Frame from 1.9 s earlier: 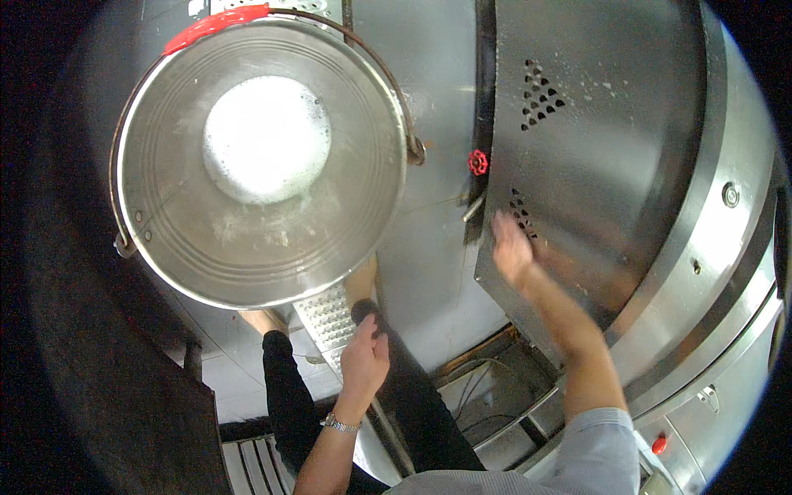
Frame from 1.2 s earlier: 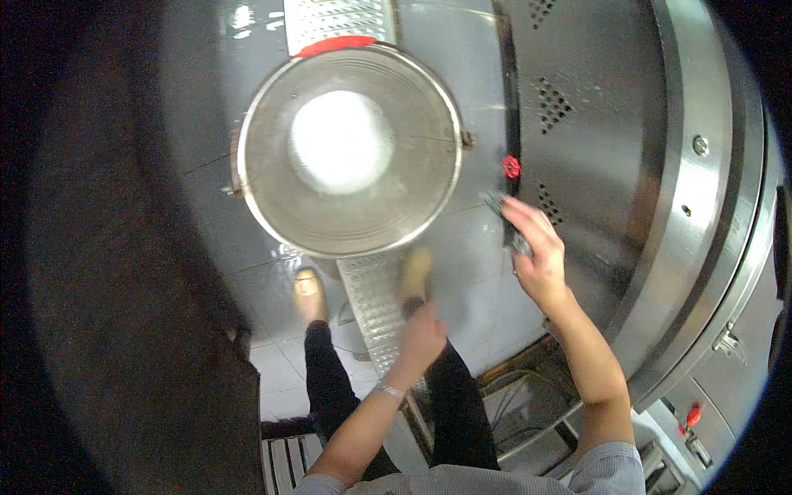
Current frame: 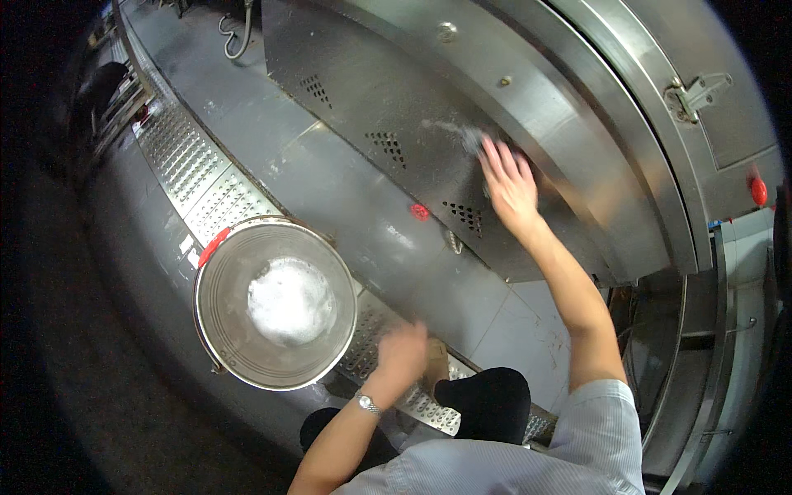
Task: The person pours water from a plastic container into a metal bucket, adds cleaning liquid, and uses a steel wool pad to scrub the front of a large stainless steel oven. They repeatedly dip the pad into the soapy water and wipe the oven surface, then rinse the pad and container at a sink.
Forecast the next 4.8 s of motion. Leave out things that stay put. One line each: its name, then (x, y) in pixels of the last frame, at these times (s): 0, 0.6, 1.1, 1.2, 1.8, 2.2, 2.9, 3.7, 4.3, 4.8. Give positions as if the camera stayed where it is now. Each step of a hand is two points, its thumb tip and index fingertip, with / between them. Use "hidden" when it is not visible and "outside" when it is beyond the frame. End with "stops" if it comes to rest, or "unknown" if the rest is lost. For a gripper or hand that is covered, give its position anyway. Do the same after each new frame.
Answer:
steel wool pad: (476, 144) (484, 144) (476, 141) (500, 168) (567, 241) (532, 249) (583, 262) (505, 216) (314, 264) (313, 322)
left hand: (419, 345)/(415, 328) (419, 359)/(416, 347) (421, 354)/(418, 342) (426, 355)/(423, 341) (417, 362)/(416, 340) (454, 372)/(453, 348) (433, 382)/(430, 363) (420, 380)/(414, 360) (342, 386)/(333, 375) (335, 375)/(328, 363)
right hand: (495, 182)/(488, 154) (497, 179)/(495, 151) (494, 183)/(493, 156) (518, 207)/(515, 181) (564, 262)/(563, 241) (540, 271)/(533, 250) (573, 274)/(584, 260) (510, 245)/(508, 227) (346, 268)/(320, 264) (325, 315)/(323, 313)

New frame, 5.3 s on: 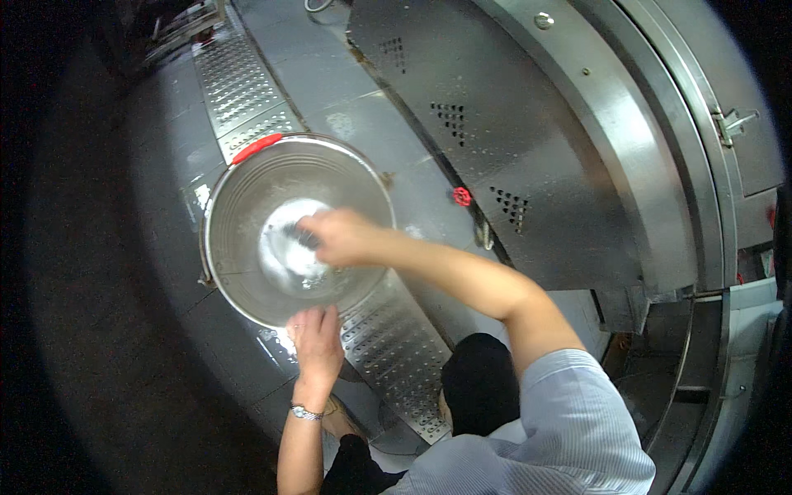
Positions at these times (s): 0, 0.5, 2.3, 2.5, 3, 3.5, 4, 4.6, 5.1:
steel wool pad: (303, 235) (541, 231) (522, 277) (521, 274) (534, 286) (563, 279) (534, 237) (560, 183) (536, 127)
left hand: (337, 326)/(335, 310) (332, 325)/(330, 310) (329, 325)/(325, 306) (330, 324)/(327, 305) (325, 325)/(323, 306) (320, 324)/(318, 305) (320, 325)/(318, 306) (326, 328)/(323, 307) (329, 328)/(325, 310)
right hand: (329, 248)/(315, 234) (560, 235)/(552, 214) (526, 291)/(526, 286) (526, 291)/(527, 287) (540, 303)/(540, 295) (572, 295)/(567, 284) (542, 259)/(536, 240) (571, 210)/(568, 187) (550, 157)/(546, 134)

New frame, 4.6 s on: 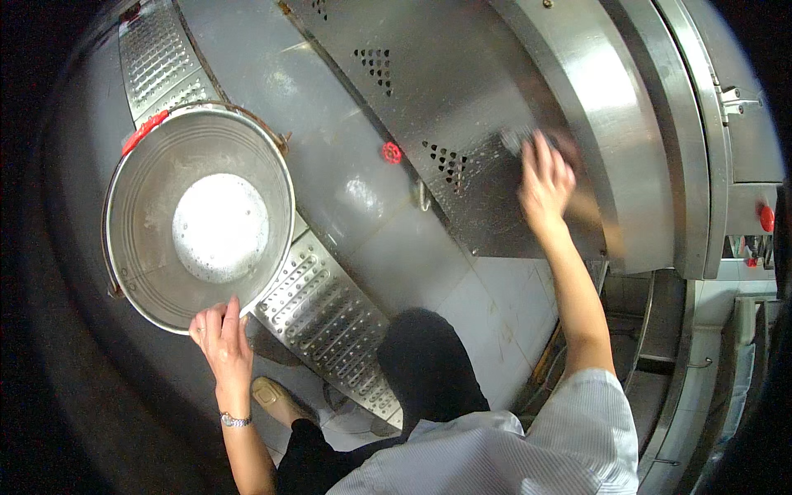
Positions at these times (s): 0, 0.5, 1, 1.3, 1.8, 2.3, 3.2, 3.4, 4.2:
steel wool pad: (520, 141) (491, 72) (451, 22) (542, 135) (555, 156) (460, 208) (487, 257) (475, 255) (543, 222)
left hand: (241, 321)/(233, 299) (244, 322)/(236, 302) (247, 320)/(237, 300) (245, 322)/(236, 302) (240, 321)/(232, 302) (240, 321)/(233, 301) (234, 319)/(228, 300) (232, 314)/(226, 298) (160, 329)/(133, 328)
right hand: (532, 174)/(530, 146) (508, 109)/(504, 82) (470, 55)/(469, 28) (549, 175)/(554, 141) (557, 192)/(564, 165) (463, 228)/(462, 214) (492, 278)/(492, 268) (482, 277)/(481, 267) (542, 252)/(551, 229)

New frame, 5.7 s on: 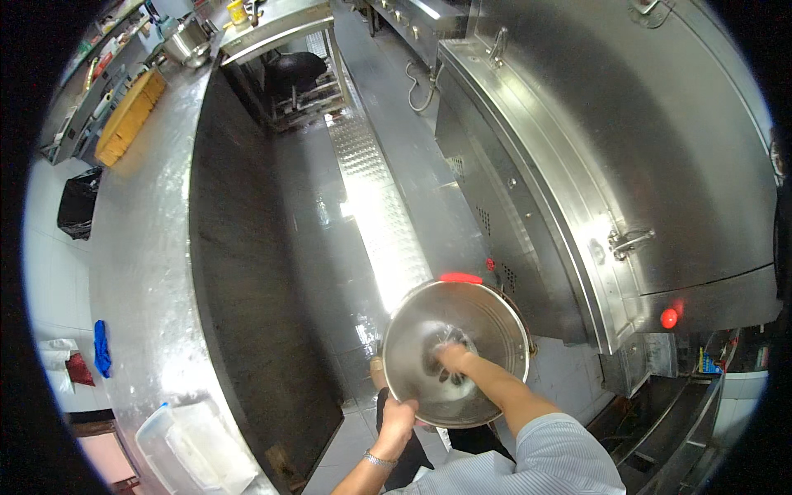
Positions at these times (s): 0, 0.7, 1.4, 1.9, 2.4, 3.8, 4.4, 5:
metal bucket with red handle grip: (455, 353) (292, 402) (104, 302) stops
steel wool pad: (445, 356) (320, 487) stops
clear plastic container with blue clips: (196, 450) (196, 450) (196, 450) (204, 454) (362, 435) (677, 400) (640, 361) (643, 359)
left hand: (416, 402)/(418, 395) (255, 486)/(260, 461) (107, 375)/(109, 371) (165, 414)/(158, 407) (279, 384)/(271, 377) (664, 401)/(660, 403) (619, 378)/(615, 375) (615, 376)/(609, 377)
right hand: (443, 364)/(438, 353) (407, 451)/(335, 404) (444, 387)/(432, 362) (583, 429)/(576, 416) (641, 468)/(638, 460) outside (720, 384)/(730, 373) (722, 370)/(724, 364)

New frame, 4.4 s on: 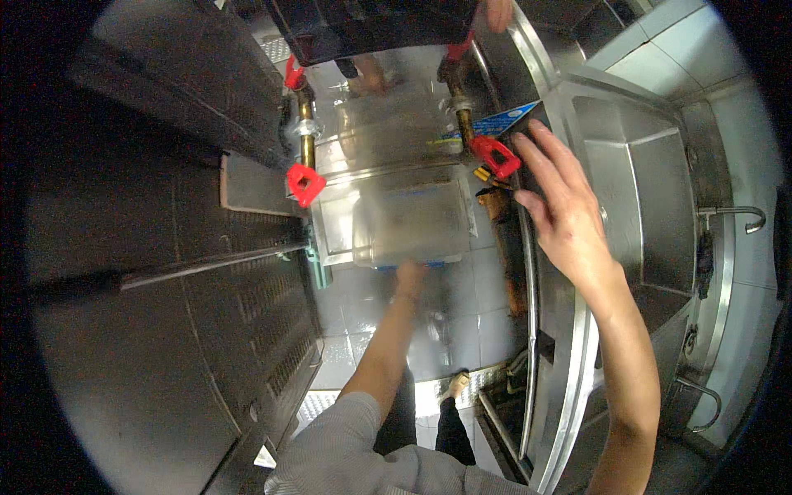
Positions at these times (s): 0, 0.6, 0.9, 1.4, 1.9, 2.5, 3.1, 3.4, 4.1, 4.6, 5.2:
steel wool pad: outside outside outside outside outside outside hidden hidden outside (133, 459) (138, 411)
red tap handle: (495, 156) (490, 141) (457, 141) stops
left hand: (424, 262)/(419, 260) (397, 306)/(398, 307) (349, 410)/(353, 408) outside outside outside outside outside outside outside outside
right hand: (535, 194)/(529, 142) (505, 137)/(493, 116) (525, 297)/(541, 258) (469, 388)/(455, 394) (288, 493)/(285, 492) outside outside outside outside unknown

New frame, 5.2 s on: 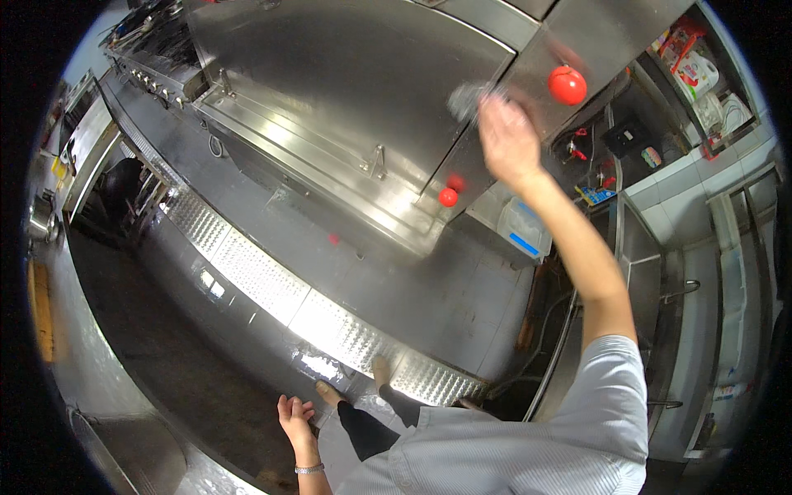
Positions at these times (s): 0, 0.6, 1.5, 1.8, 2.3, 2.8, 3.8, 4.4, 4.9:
steel wool pad: (470, 101) (428, 161) (414, 159) (425, 216) (381, 196) (300, 147) (285, 135) (259, 113) (231, 105)
left hand: (295, 400)/(285, 395) (309, 402)/(300, 396) (309, 414)/(303, 410) (304, 421)/(298, 417) (247, 366)/(244, 362) (197, 338)/(198, 338) (163, 268)/(167, 271) (143, 252)/(147, 257) (140, 242)/(144, 247)
right hand: (489, 133)/(482, 105) (446, 184)/(433, 161) (424, 176)/(416, 163) (426, 229)/(422, 216) (380, 208)/(381, 197) (305, 153)/(308, 146) (276, 141)/(283, 135) (249, 120)/(255, 117) (230, 111)/(233, 106)

